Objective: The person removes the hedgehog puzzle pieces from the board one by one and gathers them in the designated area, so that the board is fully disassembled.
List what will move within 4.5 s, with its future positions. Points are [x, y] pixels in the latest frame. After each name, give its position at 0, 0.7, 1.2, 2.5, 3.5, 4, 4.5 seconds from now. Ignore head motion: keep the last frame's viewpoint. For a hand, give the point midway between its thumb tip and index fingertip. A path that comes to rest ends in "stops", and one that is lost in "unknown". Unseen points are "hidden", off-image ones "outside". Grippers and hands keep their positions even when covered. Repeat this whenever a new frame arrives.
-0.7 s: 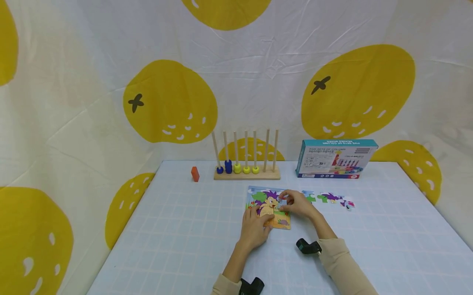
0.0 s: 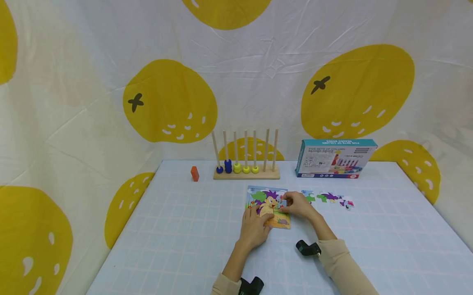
puzzle piece with hedgehog snout and flower: [281, 205] [281, 204] [283, 202] [360, 216] [356, 217] [351, 216] [351, 216]
right hand: [280, 208] [282, 204] [288, 198] [369, 213] [358, 219] stops

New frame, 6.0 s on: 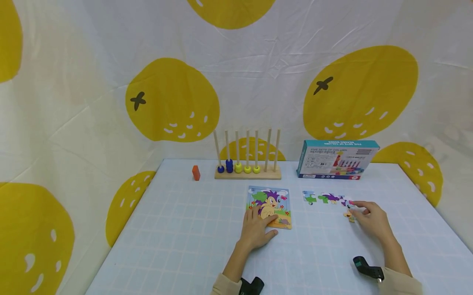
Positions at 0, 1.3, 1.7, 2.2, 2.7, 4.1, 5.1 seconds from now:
puzzle piece with hedgehog body: [268, 206] [268, 207] [268, 207] [269, 206] [269, 206] [269, 205] [333, 207]
right hand: [352, 209] [266, 201] [266, 202] [266, 202] [267, 202] [270, 197] [330, 199]

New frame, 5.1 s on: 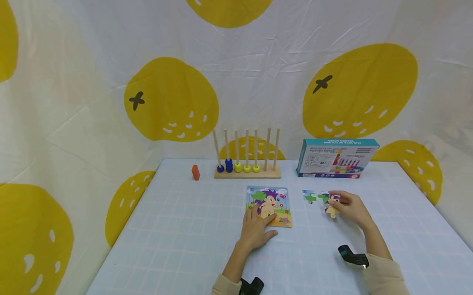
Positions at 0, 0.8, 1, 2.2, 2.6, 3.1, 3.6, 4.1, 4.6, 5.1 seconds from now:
puzzle piece with hedgehog body: [333, 206] [336, 218] [335, 217] [335, 216] stops
right hand: [330, 198] [334, 212] [337, 218] [338, 221] [337, 219] [337, 218] [336, 215] [308, 200] [269, 197] [254, 203]

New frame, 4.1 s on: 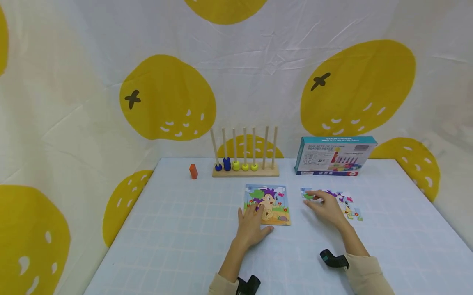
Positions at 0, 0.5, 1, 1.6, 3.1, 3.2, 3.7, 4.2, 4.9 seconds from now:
puzzle piece with purple spines and flower: [252, 203] [252, 203] [252, 205] [253, 204] [277, 202] [283, 202] [315, 206] [315, 209] [314, 210]
left hand: [268, 219] [260, 224] stops
right hand: [306, 198] [267, 195] [252, 201] [252, 202] [280, 196] [287, 197] [317, 200] [315, 205] [312, 211]

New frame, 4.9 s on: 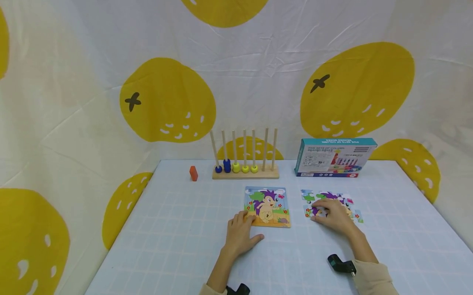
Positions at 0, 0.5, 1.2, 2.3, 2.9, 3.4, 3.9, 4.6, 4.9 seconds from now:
left hand: [259, 229] [259, 229] [259, 229] [262, 218] [270, 223] stops
right hand: [313, 213] [314, 211] [314, 209] [279, 214] [277, 216] [278, 216] [278, 215] [284, 212] [291, 213]

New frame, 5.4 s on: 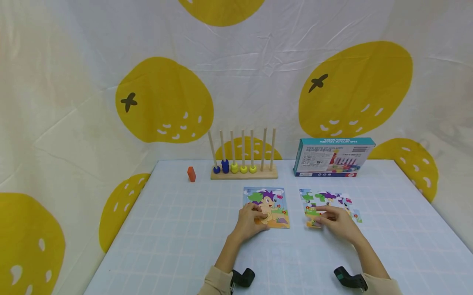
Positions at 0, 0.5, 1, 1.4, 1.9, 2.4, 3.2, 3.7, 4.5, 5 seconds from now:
corner puzzle piece with sand and rock: [315, 218] [341, 221] [364, 228] [368, 234] [363, 233] [361, 233] [357, 233] [355, 231] stops
right hand: [316, 216] [344, 220] [370, 225] [372, 231] [366, 234] [363, 235] [357, 234] [354, 233] stops

